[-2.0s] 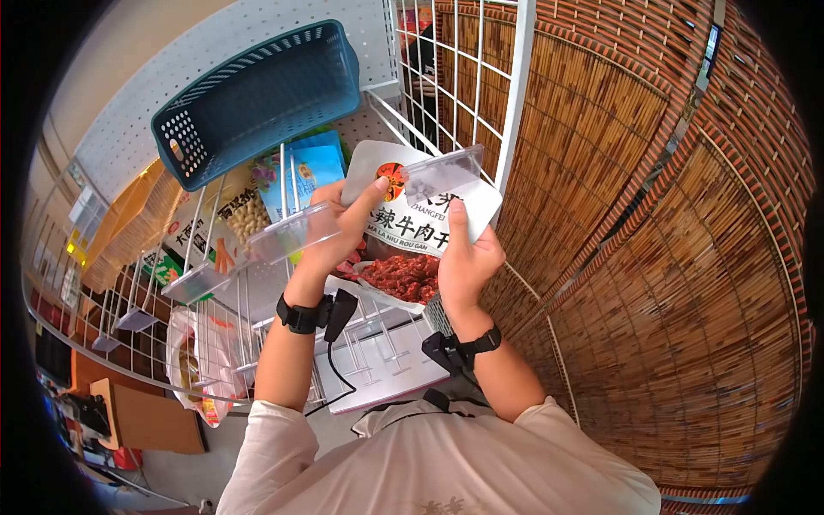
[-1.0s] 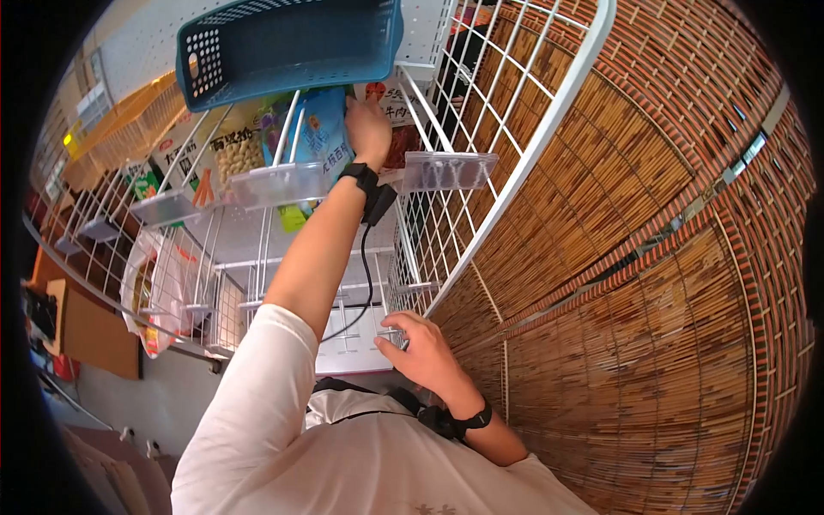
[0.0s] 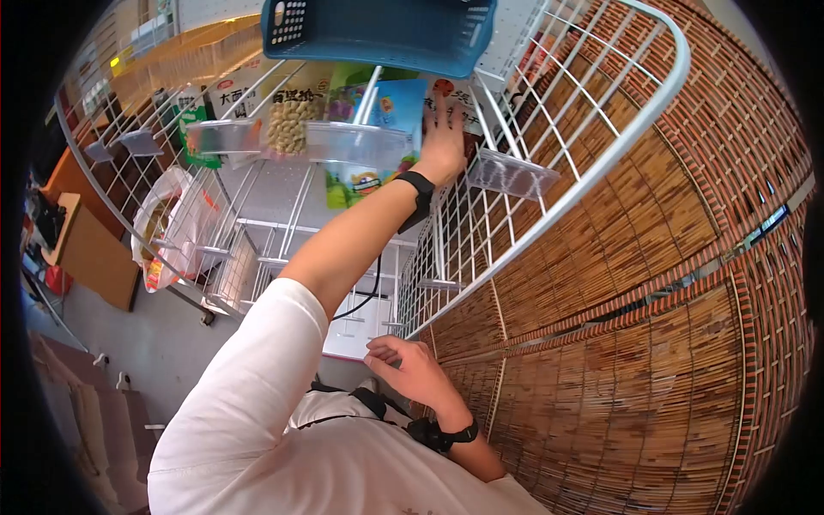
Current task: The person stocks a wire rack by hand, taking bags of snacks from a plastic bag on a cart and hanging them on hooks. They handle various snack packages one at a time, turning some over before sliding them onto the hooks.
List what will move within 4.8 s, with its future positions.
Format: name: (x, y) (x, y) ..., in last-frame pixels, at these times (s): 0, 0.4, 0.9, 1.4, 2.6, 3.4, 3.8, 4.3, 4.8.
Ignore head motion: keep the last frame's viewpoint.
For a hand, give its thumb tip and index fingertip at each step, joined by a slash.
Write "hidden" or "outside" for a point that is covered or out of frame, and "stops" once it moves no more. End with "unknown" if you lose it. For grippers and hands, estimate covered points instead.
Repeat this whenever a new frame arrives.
red snack bag with yellow sticks: hidden hidden (131, 268) (159, 264) (148, 245) (86, 255) (90, 350) (113, 304) (152, 279)
red snack bag with yellow sticks: hidden hidden (163, 232) (163, 232) (151, 203) hidden hidden hidden hidden
left hand: (464, 150)/(455, 108) (323, 317)/(339, 306) (123, 411)/(117, 408) (105, 298)/(110, 295) (150, 200)/(152, 207) (102, 247)/(108, 231) (107, 325)/(115, 336) (128, 273)/(136, 284) (148, 272)/(161, 278)
right hand: (369, 360)/(371, 348) (261, 369)/(267, 358) (146, 336)/(154, 331) (171, 261)/(182, 239) (152, 265)/(161, 269) (98, 255)/(106, 257) (104, 360)/(114, 359) (130, 300)/(140, 304) (166, 278)/(172, 277)

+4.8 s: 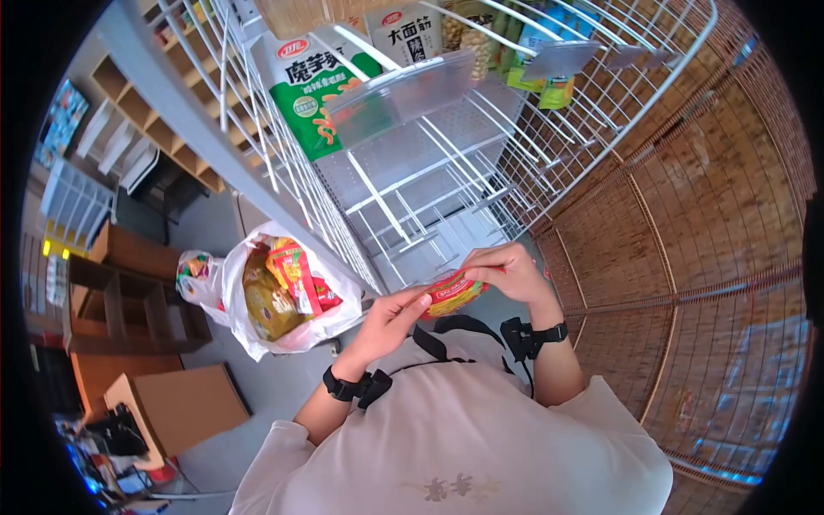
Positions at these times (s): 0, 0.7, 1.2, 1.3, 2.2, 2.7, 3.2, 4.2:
red snack bag with yellow sticks: (451, 294) (454, 269) (426, 266) (425, 264) (361, 192) (341, 179) stops
red snack bag with yellow sticks: (295, 276) (295, 276) (295, 276) (295, 276) (295, 276) (295, 276) (284, 268) (422, 300)
left hand: (425, 298)/(436, 290) (414, 263)/(424, 255) (388, 269)/(395, 257) (386, 267)/(393, 255) (400, 334)/(389, 325) (319, 325)/(314, 321) (302, 296)/(291, 288) (400, 290)/(416, 282)
right hand: (467, 273)/(463, 269) (443, 237)/(437, 240) (418, 239)/(410, 238) (416, 236)/(408, 235) (364, 166)/(365, 159) (402, 192)/(405, 176) (406, 324)/(406, 320) (430, 277)/(428, 274)

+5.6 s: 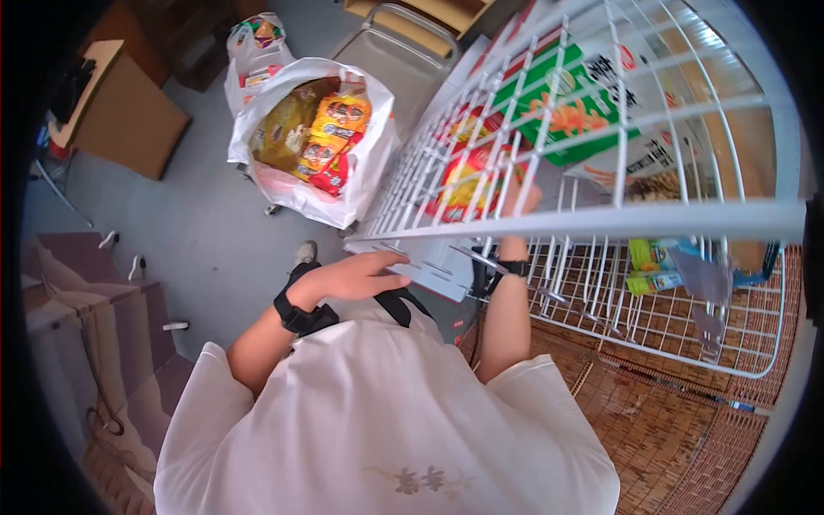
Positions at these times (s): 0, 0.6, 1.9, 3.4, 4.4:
red snack bag with yellow sticks: (474, 184) (472, 136) stops
red snack bag with yellow sticks: (333, 173) (344, 159) (287, 215) (450, 287) (460, 255)
left hand: (403, 272)/(404, 256) (339, 161)/(338, 150) (275, 187)/(265, 125) (440, 257)/(447, 257) (451, 225)/(458, 228)
right hand: (500, 173)/(499, 169) (452, 239)/(458, 232) (314, 187)/(324, 180) (471, 260)/(472, 254) (487, 233)/(484, 225)

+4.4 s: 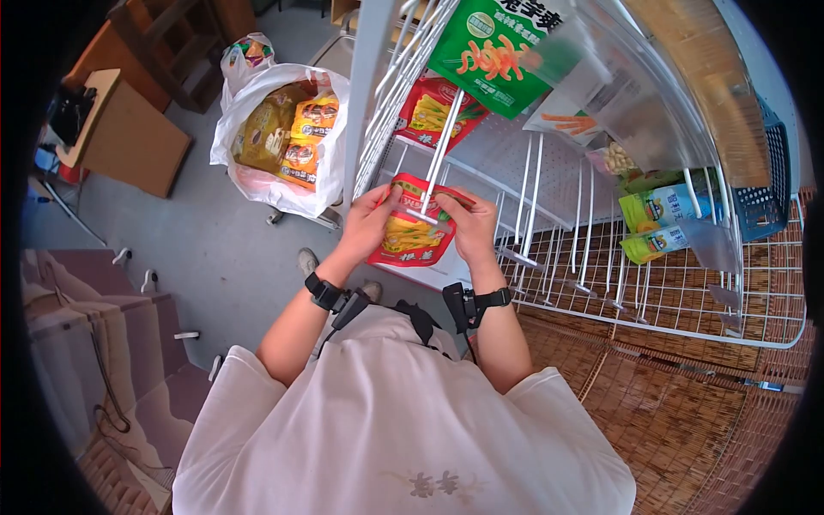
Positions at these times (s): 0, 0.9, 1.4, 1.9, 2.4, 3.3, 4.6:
red snack bag with yellow sticks: (415, 225) (430, 132) stops
orange snack pouches: (310, 138) (310, 138) (310, 138) (311, 131) (308, 168) (258, 200) (460, 315)
left hand: (398, 193)/(410, 197) (251, 188)/(257, 186) (321, 117)/(323, 97) (313, 122)/(318, 107) (312, 172)/(314, 166) (245, 218)/(246, 201) (471, 273)/(471, 278)
right hand: (439, 199)/(437, 192) (443, 169)/(447, 163) (385, 284)/(388, 278) (346, 273)/(349, 269) (333, 293)/(336, 289) (368, 383)/(372, 376) (493, 303)/(489, 297)

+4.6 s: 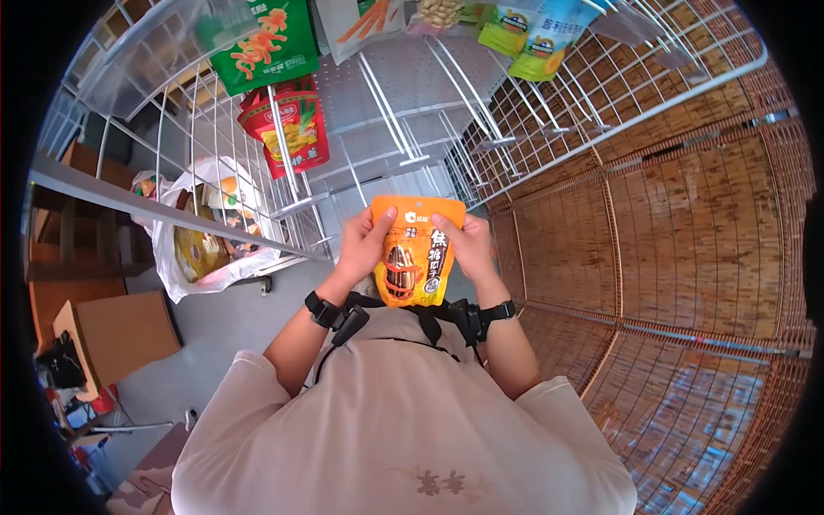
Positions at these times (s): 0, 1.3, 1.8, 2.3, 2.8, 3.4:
orange snack pouches: (416, 250) (359, 93) (358, 90) stops
olive-gold snack bag: (200, 245) (200, 245) (200, 245) (198, 230) (152, 271) (428, 353)
left hand: (391, 209)/(400, 213) (326, 245)/(320, 238) (219, 286)/(216, 283) (182, 224)/(176, 227) (127, 301)/(133, 295) (407, 316)/(423, 314)
right hand: (436, 218)/(430, 215) (384, 78)/(382, 76) (392, 81)/(400, 74) (415, 258)/(414, 252) (359, 282)/(358, 277) (444, 359)/(437, 316)

